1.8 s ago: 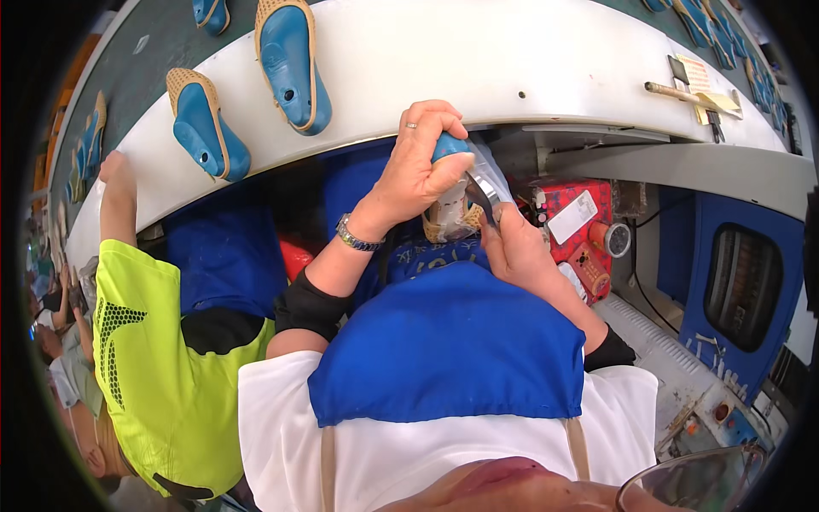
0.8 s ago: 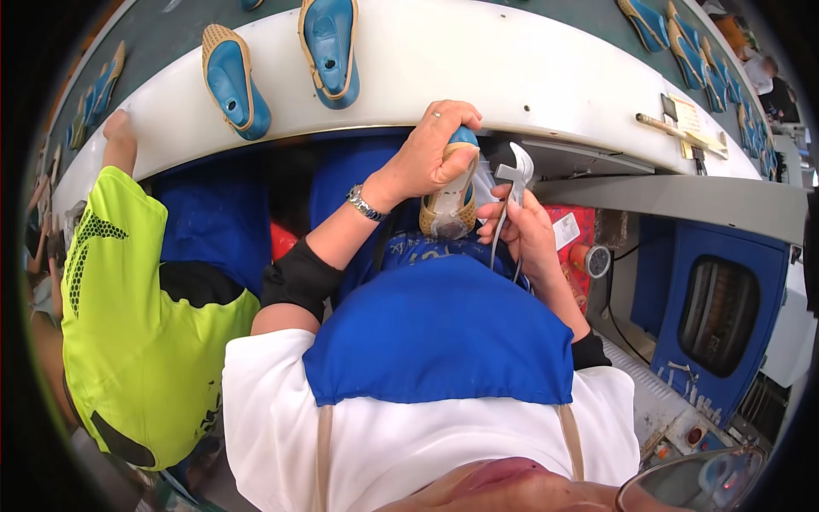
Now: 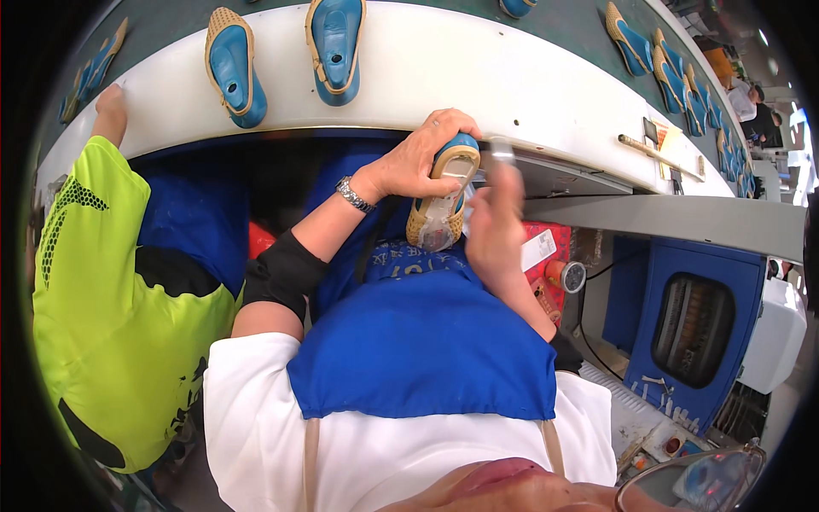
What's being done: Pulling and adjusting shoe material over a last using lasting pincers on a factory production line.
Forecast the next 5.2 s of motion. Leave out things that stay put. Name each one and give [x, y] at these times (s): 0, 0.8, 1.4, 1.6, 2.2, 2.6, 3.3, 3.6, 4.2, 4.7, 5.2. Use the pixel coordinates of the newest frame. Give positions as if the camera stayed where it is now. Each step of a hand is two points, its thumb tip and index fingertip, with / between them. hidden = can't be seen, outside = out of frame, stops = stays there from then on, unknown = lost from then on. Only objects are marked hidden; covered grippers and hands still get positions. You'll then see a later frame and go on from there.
metal lasting pincers: [500, 173] [500, 170] [494, 176] [506, 171] [530, 178] [554, 192] [577, 89] [558, 83] [580, 95] stops
tan slingback shoe on blue last: [443, 195] [443, 194] [450, 195] [448, 198] [450, 197] [459, 192] [612, 199] [569, 77] [515, 53] [518, 85] [484, 140]
left hand: [459, 186]/[479, 136] [462, 184]/[482, 142] [470, 178]/[487, 137] [470, 182]/[486, 141] [466, 186]/[485, 142] [482, 186]/[493, 124] [586, 226]/[680, 162] [552, 111]/[612, 68] [511, 82]/[536, 34] [549, 87]/[565, 5] outside
right hand: [482, 208]/[505, 166] [492, 200]/[506, 159] [495, 204]/[495, 156] [492, 206]/[495, 164] [497, 207]/[521, 163] [537, 206]/[580, 163] [579, 107]/[594, 74] [563, 103]/[562, 87] [505, 108]/[550, 50] [510, 129]/[473, 82] [508, 154]/[460, 131]

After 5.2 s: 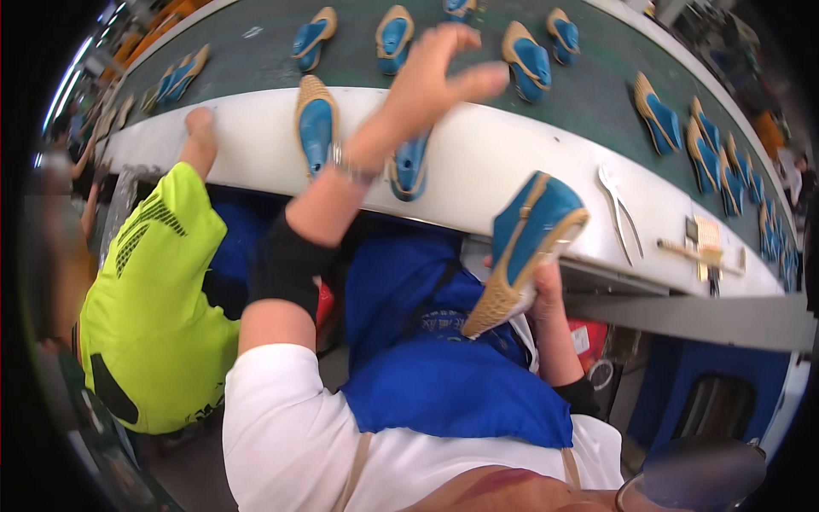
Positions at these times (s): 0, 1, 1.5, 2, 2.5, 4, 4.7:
metal lasting pincers: [617, 205] [617, 205] [617, 205] [617, 205] [614, 199] [556, 256] [550, 253]
tan slingback shoe on blue last: [527, 250] [581, 208] [559, 197] [509, 270] [491, 266] stops
tan slingback shoe on blue last: [314, 38] [382, 28] [484, 44] [467, 66] [467, 66] [467, 66] hidden
tan slingback shoe on blue last: [394, 38] [407, 44] [511, 59] [486, 77] stops
left hand: [503, 86]/[475, 42] [385, 45]/[376, 35] [516, 42]/[487, 25] [533, 262]/[559, 217] [507, 249]/[526, 209] [517, 251]/[532, 210] [516, 252]/[533, 210]
right hand: [544, 267]/[509, 235] [615, 217]/[554, 197] [573, 214]/[541, 189] [509, 283]/[490, 257] [611, 216]/[626, 208] [561, 294]/[554, 283] [549, 292]/[558, 283]

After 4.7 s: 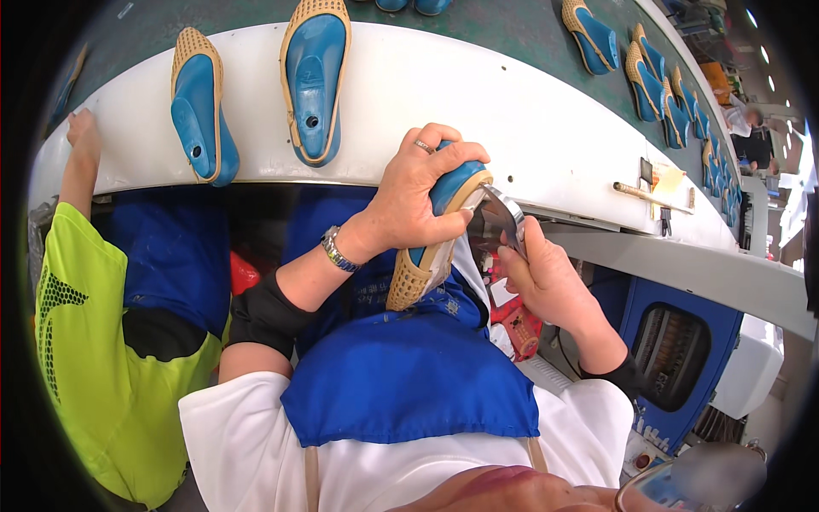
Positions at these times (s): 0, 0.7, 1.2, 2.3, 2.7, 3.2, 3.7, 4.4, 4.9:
metal lasting pincers: [509, 220] [509, 231] [505, 225] [489, 230] [482, 233] [489, 237] [485, 235] [517, 245] [521, 227]
left hand: [463, 213]/[482, 161] [462, 217]/[484, 164] [463, 217]/[485, 167] [452, 217]/[472, 172] [462, 189]/[470, 170] [456, 189]/[467, 167] [458, 191]/[467, 171] [463, 186]/[466, 166] [463, 192]/[470, 162]
right hand: [504, 255]/[514, 243] [499, 259]/[506, 256] [490, 254]/[496, 248] [476, 262]/[490, 251] [470, 267]/[484, 249] [470, 267]/[459, 259] [470, 265]/[477, 256] [493, 261]/[487, 247] [507, 243]/[524, 187]

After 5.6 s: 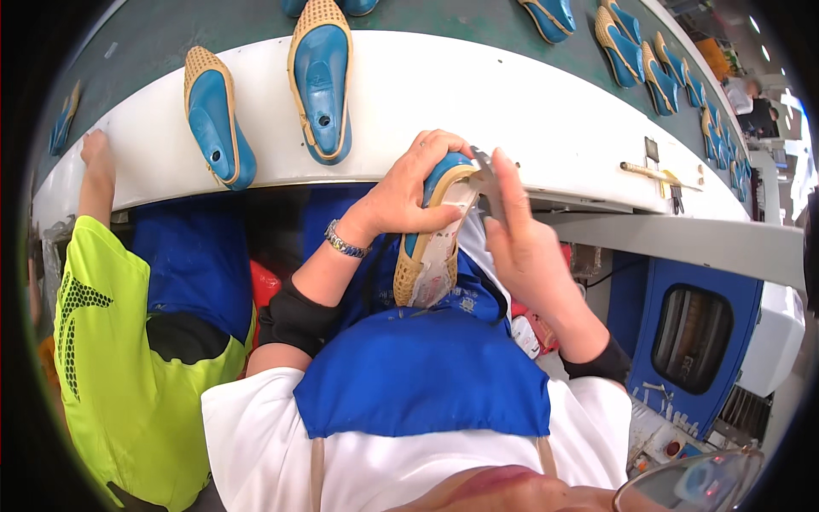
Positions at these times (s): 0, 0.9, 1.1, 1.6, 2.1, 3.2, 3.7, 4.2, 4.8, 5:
metal lasting pincers: [490, 192] [500, 182] [515, 175] [596, 134] [565, 133] [559, 148] [575, 151] [490, 202] [458, 218] [458, 217]
tan slingback shoe on blue last: [433, 230] [440, 226] [433, 220] [570, 218] [468, 167] [414, 174] [417, 219] stops
left hand: [459, 209]/[471, 147] [459, 204]/[469, 143] [457, 196]/[458, 127] [541, 288]/[643, 86] [466, 201]/[533, 108] [410, 140]/[357, 49] [410, 187]/[399, 131] [412, 194]/[401, 149] stops
right hand: [507, 214]/[520, 143] [505, 209]/[510, 138] [523, 208]/[531, 131] [587, 153]/[612, 105] [568, 146]/[574, 121] [553, 135]/[570, 130] [589, 141]/[573, 131] [486, 258]/[470, 218] [474, 259]/[458, 245] [475, 257]/[456, 242]

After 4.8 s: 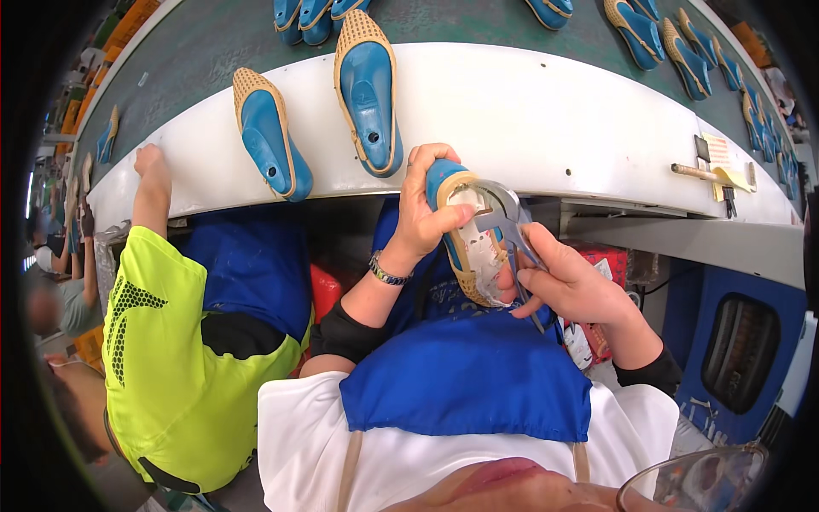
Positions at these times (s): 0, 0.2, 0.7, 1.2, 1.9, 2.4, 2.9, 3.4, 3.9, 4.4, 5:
metal lasting pincers: [509, 230] [510, 230] [509, 228] [513, 231] [512, 229] [510, 230] [500, 231] [529, 217] [545, 148] [477, 143] [456, 130]
right hand: [525, 271]/[509, 257] [526, 270]/[508, 254] [504, 265]/[508, 261] [511, 267]/[510, 258] [514, 266]/[511, 264] [509, 266]/[511, 261] [505, 264]/[518, 251] [538, 253]/[541, 238] [547, 197]/[559, 107] [533, 200]/[489, 122] [523, 179]/[499, 84]

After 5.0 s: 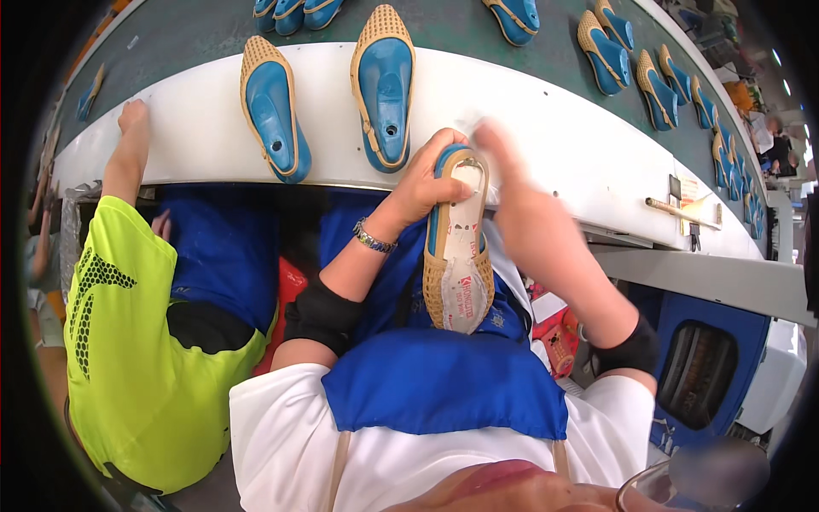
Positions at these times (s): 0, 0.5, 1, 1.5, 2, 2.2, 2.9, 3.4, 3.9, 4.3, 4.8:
metal lasting pincers: [484, 143] [495, 136] [571, 171] [623, 163] [625, 198] stops
tan slingback shoe on blue last: [458, 238] [458, 242] [456, 240] [532, 163] [490, 149] [484, 131] [428, 97] stops
tan slingback shoe on blue last: [265, 12] [265, 12] [265, 12] [265, 12] [265, 12] [265, 12] outside [245, 0] [223, 20] [213, 45] [350, 57]
tan slingback shoe on blue last: [321, 12] [321, 12] [321, 12] [321, 12] [321, 12] [321, 12] [321, 12] outside outside outside [498, 35]
left hand: [466, 187]/[468, 152] [465, 194]/[464, 158] [468, 189]/[471, 141] [542, 201]/[605, 162] [498, 194]/[548, 175] [488, 194]/[536, 174] [236, 8]/[216, 15] [247, 15]/[236, 8] [210, 26]/[222, 21] [173, 94]/[218, 46] [268, 128]/[363, 59]
right hand: [529, 197]/[526, 108] [539, 196]/[501, 114] [566, 204]/[577, 127] [619, 181]/[635, 151] [576, 194]/[612, 142] [493, 206]/[555, 120] [514, 83]/[497, 62] [262, 9]/outside outside outside [573, 90]/[513, 43]

